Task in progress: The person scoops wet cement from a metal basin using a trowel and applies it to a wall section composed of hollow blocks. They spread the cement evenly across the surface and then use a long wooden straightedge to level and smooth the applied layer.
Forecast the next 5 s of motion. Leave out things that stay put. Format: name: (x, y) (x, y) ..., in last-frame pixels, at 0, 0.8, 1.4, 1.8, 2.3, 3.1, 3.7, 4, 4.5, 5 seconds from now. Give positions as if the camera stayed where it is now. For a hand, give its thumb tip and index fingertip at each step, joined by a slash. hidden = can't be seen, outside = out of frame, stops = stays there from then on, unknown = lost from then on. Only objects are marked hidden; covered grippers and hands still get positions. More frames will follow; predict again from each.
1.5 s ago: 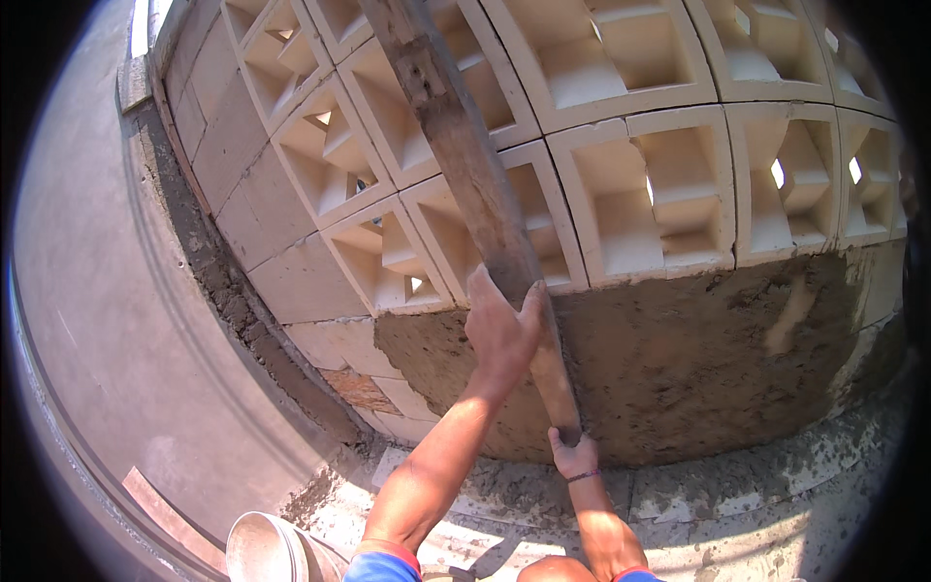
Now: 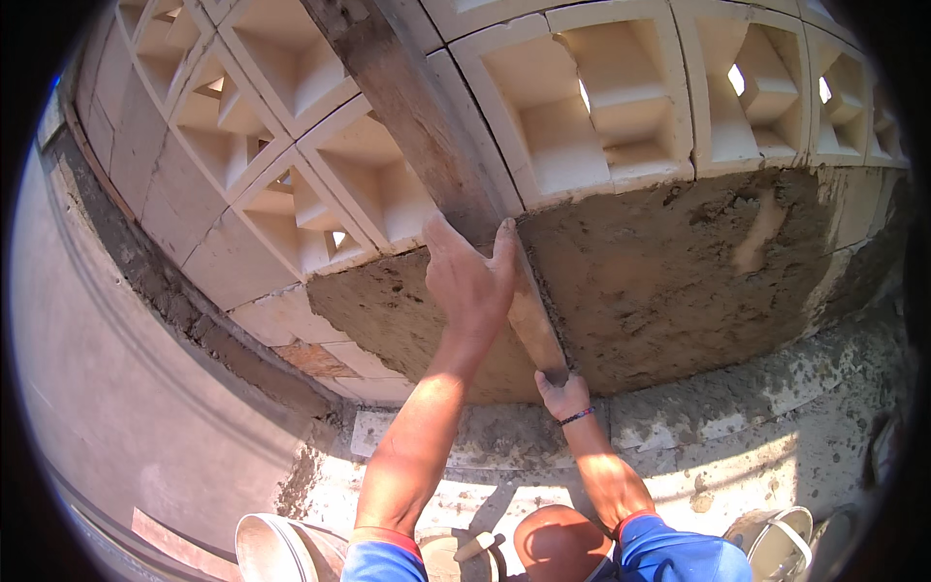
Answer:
long wooden straightedge: (454, 172) (523, 148) (614, 132) (410, 254) (278, 317) (254, 395) (239, 352) (237, 331) (252, 322) (261, 333)
left hand: (509, 227)/(445, 211) (551, 197)/(487, 185) (604, 251)/(532, 216) (459, 323)/(359, 291) (292, 365)/(233, 351) (264, 394)/(231, 372) (237, 335)/(206, 318) (244, 328)/(224, 313) (261, 327)/(240, 318) (261, 323)/(239, 316)
right hand: (562, 366)/(548, 358) (596, 354)/(580, 348) (584, 393)/(569, 385) (548, 422)/(529, 413) (503, 474)/(495, 472) (595, 505)/(591, 506) (597, 505)/(593, 505) (605, 501)/(602, 502) (608, 497)/(605, 498) (608, 509)/(607, 509)

